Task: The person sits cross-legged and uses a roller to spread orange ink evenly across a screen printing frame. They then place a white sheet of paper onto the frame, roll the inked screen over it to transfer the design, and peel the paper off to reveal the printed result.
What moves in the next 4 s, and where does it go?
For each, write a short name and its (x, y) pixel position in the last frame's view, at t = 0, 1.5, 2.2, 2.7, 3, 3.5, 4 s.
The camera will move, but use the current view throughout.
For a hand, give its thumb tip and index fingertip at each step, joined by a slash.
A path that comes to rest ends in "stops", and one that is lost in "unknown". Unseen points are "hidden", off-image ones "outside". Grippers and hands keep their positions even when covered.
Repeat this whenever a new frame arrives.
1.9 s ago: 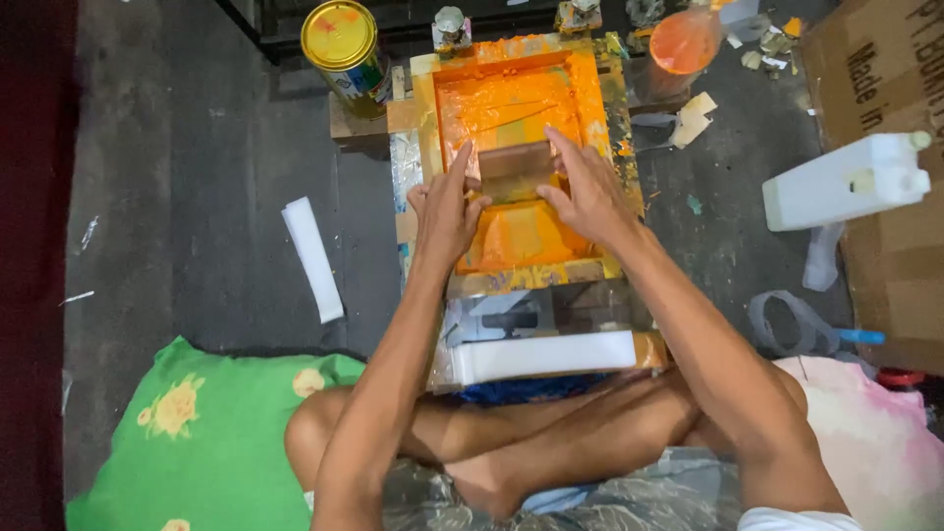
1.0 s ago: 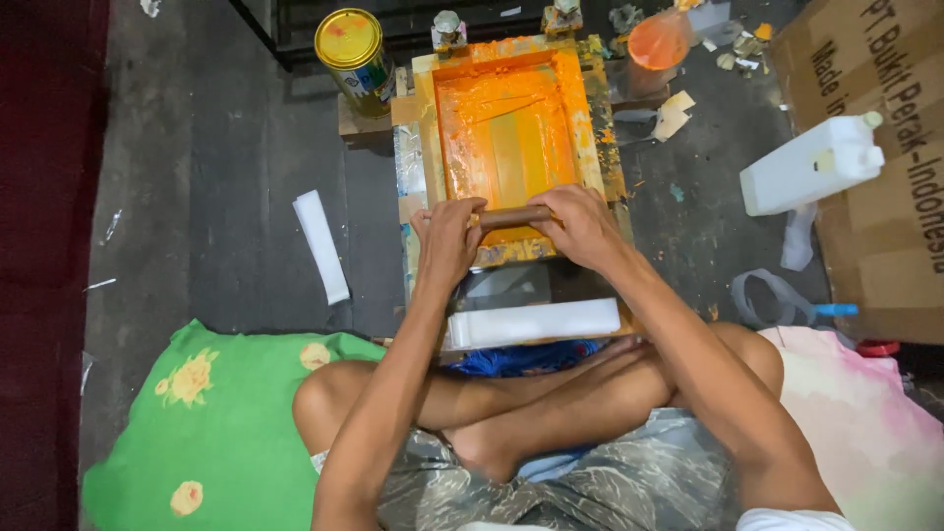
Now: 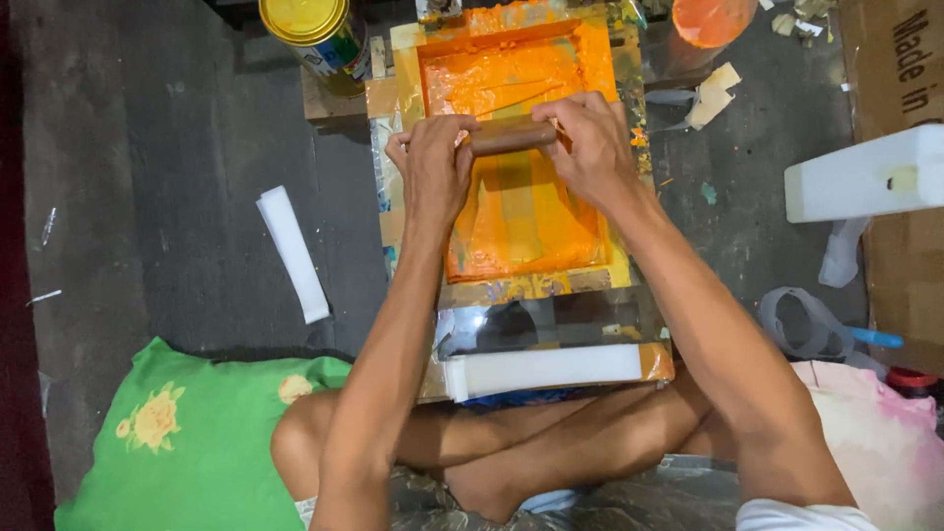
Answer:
wooden squeegee: (510, 139) (508, 135) (523, 266) (509, 164) (506, 120) (517, 239) (520, 242)
left hand: (457, 147)/(478, 126) (456, 143)/(477, 128) (477, 278)/(486, 244) (481, 199)/(457, 142) (468, 137)/(470, 115) (474, 247)/(483, 224) (488, 275)/(475, 227)
right hand: (542, 137)/(534, 116) (535, 134)/(532, 123) (556, 281)/(548, 261) (541, 187)/(548, 121) (535, 131)/(535, 90) (563, 240)/(545, 233) (554, 263)/(554, 212)

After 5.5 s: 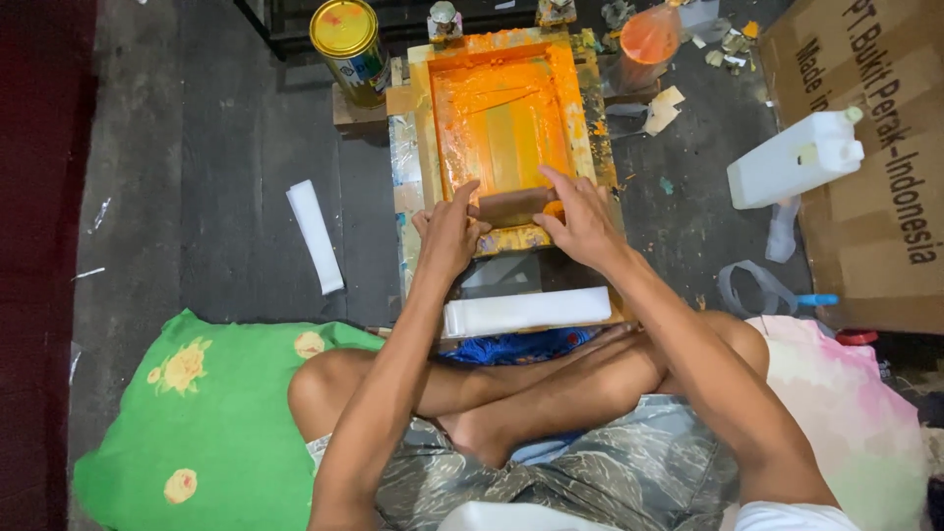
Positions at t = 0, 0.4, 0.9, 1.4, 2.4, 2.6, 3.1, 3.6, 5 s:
wooden squeegee: (513, 205) (502, 131) (503, 149) (512, 215) (498, 131) (503, 172) (511, 205) (497, 120) (501, 163)
left hand: (478, 230)/(475, 189) (476, 158)/(463, 118) (467, 159)/(473, 149) (478, 233)/(479, 223) (450, 143)/(468, 125) (466, 185)/(473, 171) (478, 230)/(479, 191) (456, 147)/(459, 101) (476, 189)/(461, 148)
right hand: (538, 217)/(540, 171) (526, 148)/(532, 99) (530, 148)/(522, 141) (543, 220)/(534, 202) (526, 134)/(514, 117) (531, 169)/(521, 168) (537, 218)/(532, 171) (520, 137)/(526, 87) (524, 181)/(528, 130)

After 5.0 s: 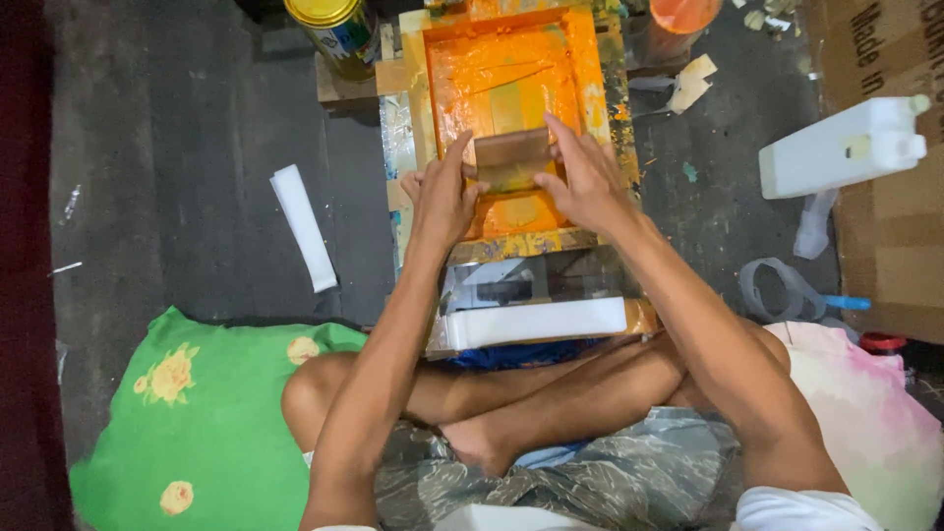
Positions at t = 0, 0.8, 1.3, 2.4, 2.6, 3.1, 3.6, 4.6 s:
wooden squeegee: (512, 156) (509, 169) (519, 212) (509, 173) (514, 210) (559, 181) (597, 178) (607, 189)
orange-inked screen printing frame: (507, 128) (507, 128) (507, 128) (507, 128) (507, 128) (507, 128) (504, 134) (514, 70)
left hand: (482, 185)/(466, 137) (468, 180)/(480, 161) (477, 242)/(481, 204) (467, 182)/(478, 172) (476, 228)/(483, 208) (511, 252)/(461, 195) (510, 254)/(446, 193) (398, 192)/(320, 123)
right hand: (538, 177)/(545, 117) (540, 167)/(528, 165) (550, 234)/(544, 186) (538, 171)/(525, 170) (545, 217)/(538, 210) (563, 215)/(581, 199) (606, 221)/(635, 210) (524, 271)/(517, 258)

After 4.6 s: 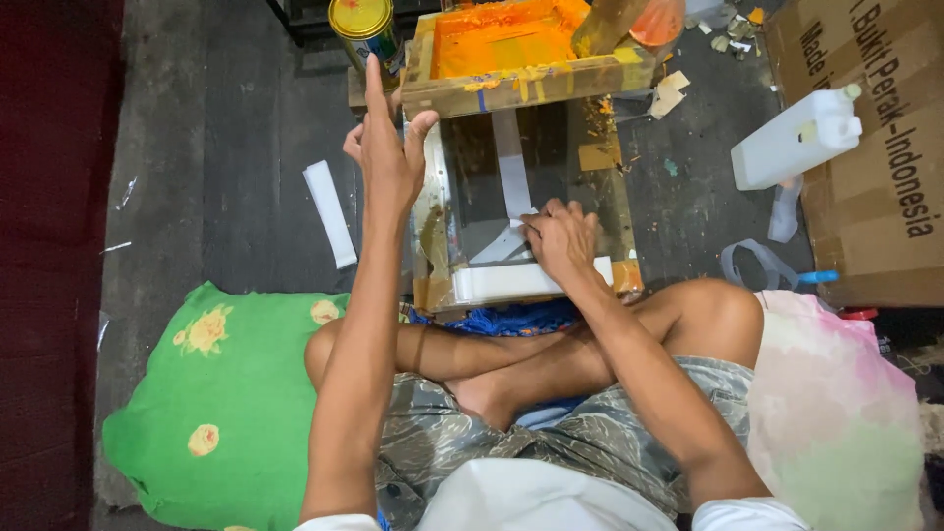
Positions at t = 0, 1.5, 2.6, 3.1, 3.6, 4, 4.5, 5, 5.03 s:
orange-inked screen printing frame: (519, 52) (525, 141) stops
translucent white strip: (512, 165) (328, 216) (341, 213) stops
left hand: (429, 115)/(372, 64) (306, 236)/(317, 234) (289, 218)/(292, 214) (438, 262)/(446, 252) (539, 285)/(538, 267) (501, 282)/(498, 268) (514, 280)/(501, 261) (510, 263)/(507, 269) (512, 263)/(508, 269)
right hand: (528, 226)/(522, 217) (329, 247)/(326, 244) (332, 208)/(333, 187) (580, 256)/(582, 235) (627, 284)/(626, 257) (643, 255)/(640, 234) (604, 270)/(611, 249) stops

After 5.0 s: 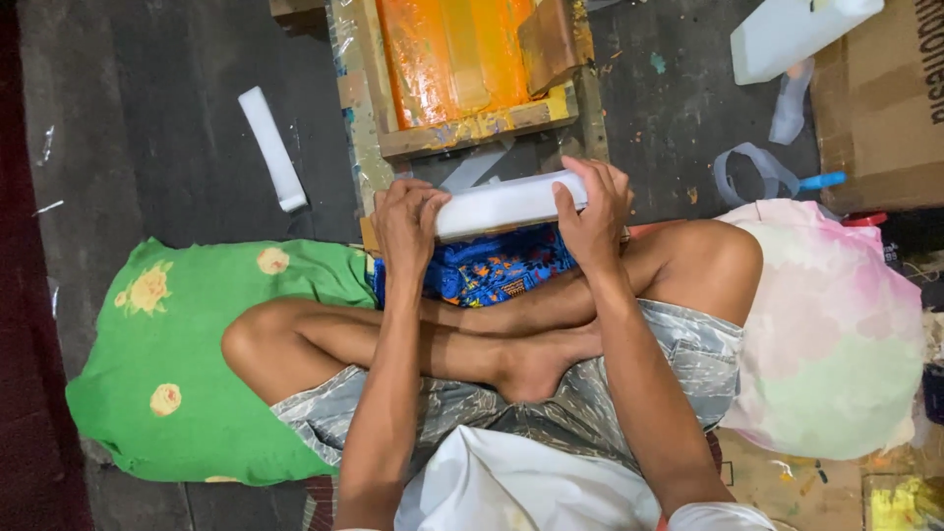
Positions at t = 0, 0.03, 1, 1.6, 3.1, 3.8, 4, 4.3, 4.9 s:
translucent white strip: (509, 204) (510, 203) (472, 188) (487, 208) (502, 212) (490, 199) (492, 202) (488, 231) (496, 214)
left hand: (446, 191)/(444, 199) (446, 191)/(444, 198) (408, 227)/(398, 231) (398, 206)/(423, 198) (475, 226)/(478, 223) (392, 223)/(414, 210) (364, 208)/(407, 188) (485, 231)/(491, 220) (424, 236)/(438, 231)
right hand: (554, 184)/(561, 160) (555, 183)/(562, 159) (570, 184)/(567, 177) (573, 195)/(572, 187) (572, 186)/(564, 183) (601, 177)/(588, 168) (579, 188)/(603, 137) (528, 212)/(518, 202) (592, 181)/(586, 170)

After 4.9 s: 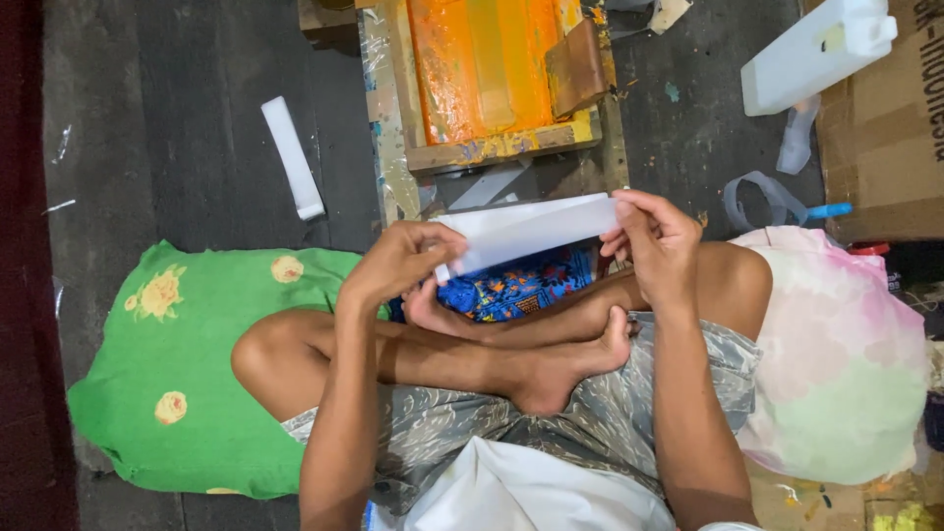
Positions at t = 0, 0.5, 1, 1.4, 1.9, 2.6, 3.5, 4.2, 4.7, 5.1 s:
orange-inked screen printing frame: (494, 66) (494, 66) (494, 66) (494, 66) (494, 66) (494, 66) (494, 66) (482, 1) outside outside
translucent white strip: (528, 233) (555, 235) (516, 223) (501, 228) (523, 216) (522, 216) (550, 233) (549, 221) (496, 94) (493, 88)
left hand: (456, 252)/(470, 248) (479, 242)/(487, 233) (429, 228)/(442, 223) (498, 217)/(517, 208) (436, 219)/(456, 217) (436, 237)/(454, 240) (475, 205)/(485, 218) (412, 132)/(382, 107) (374, 13)/outside outside
right hand: (623, 204)/(617, 194) (495, 237)/(485, 223) (607, 202)/(593, 194) (586, 213)/(574, 205) (613, 199)/(599, 189) (593, 186)/(587, 195) (563, 202)/(561, 175) (548, 185)/(535, 170) (526, 170)/(515, 158) (505, 162)/(500, 143)

